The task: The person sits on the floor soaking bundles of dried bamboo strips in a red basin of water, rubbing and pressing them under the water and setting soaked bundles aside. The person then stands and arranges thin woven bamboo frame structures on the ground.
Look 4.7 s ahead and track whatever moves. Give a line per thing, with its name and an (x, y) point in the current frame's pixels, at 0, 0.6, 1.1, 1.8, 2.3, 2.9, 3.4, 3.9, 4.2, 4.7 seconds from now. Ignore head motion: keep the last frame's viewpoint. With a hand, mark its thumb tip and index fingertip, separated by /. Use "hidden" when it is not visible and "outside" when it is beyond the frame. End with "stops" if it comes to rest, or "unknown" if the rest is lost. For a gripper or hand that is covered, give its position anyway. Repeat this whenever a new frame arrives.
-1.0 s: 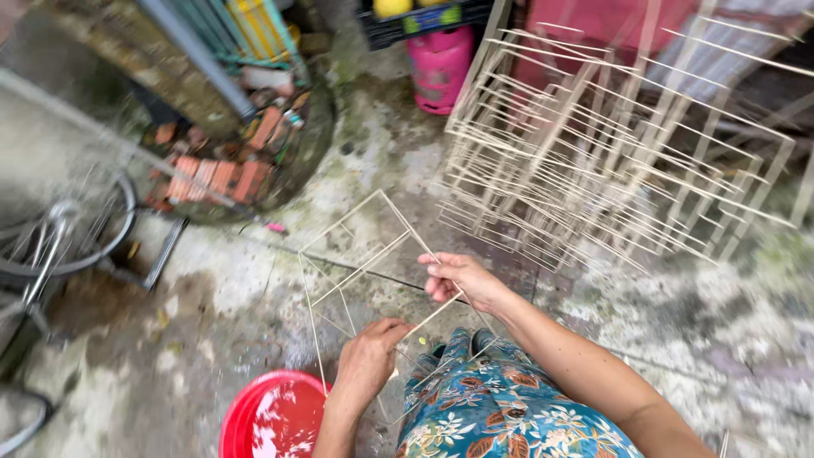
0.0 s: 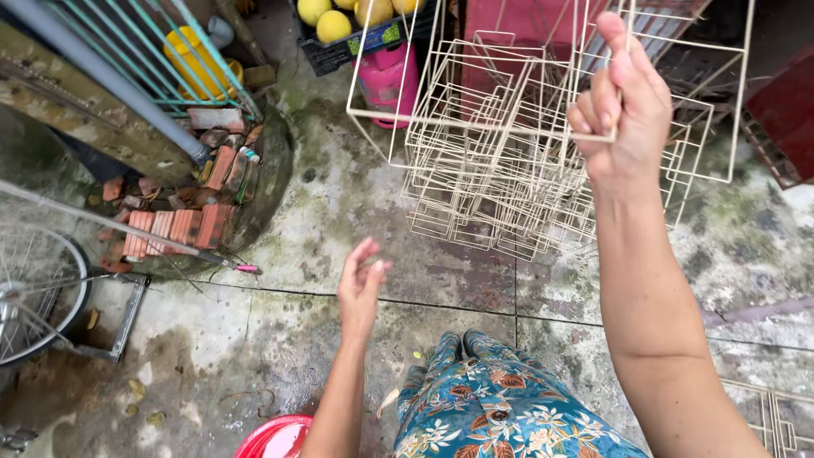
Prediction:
cream rectangular wire basket frame: (490, 57) (514, 32) (527, 42) (543, 58) (554, 65) (550, 63) (487, 44) (479, 36) (569, 42) (559, 24)
cream rectangular wire basket frame: (579, 89) (579, 89) (579, 89) (579, 89) (580, 75) (601, 76) (598, 86) stops
left hand: (378, 265)/(366, 240) (434, 166)/(402, 152) (434, 161)/(401, 138) (420, 158)/(384, 132) (399, 90)/(385, 62) (392, 42)/(403, 31) (373, 31)/(388, 23) (378, 41)/(387, 26) (504, 56)/(515, 58) (697, 58)/(688, 60)
right hand: (625, 53)/(605, 30) (635, 42)/(618, 26) (639, 58)/(618, 51) (671, 99)/(670, 82) (740, 164)/(741, 152) (792, 151)/(778, 142) (585, 177)/(599, 160) (564, 167)/(590, 133) (648, 170)/(672, 134) (737, 203)/(740, 179)

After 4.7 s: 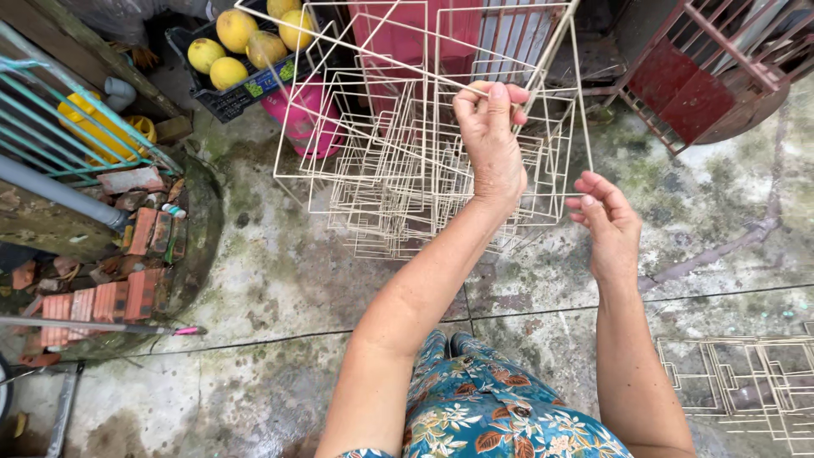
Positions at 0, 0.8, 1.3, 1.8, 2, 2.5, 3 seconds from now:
cream rectangular wire basket frame: (407, 57) (431, 44) (431, 44) (431, 44) (431, 44) hidden hidden
left hand: (499, 85)/(496, 87) (559, 126)/(543, 89) (527, 252)/(544, 247) (561, 324)/(570, 326) (614, 365)/(623, 368) outside outside
right hand: (586, 197)/(586, 175) (609, 217)/(607, 202) (603, 292)/(606, 278) outside outside outside outside

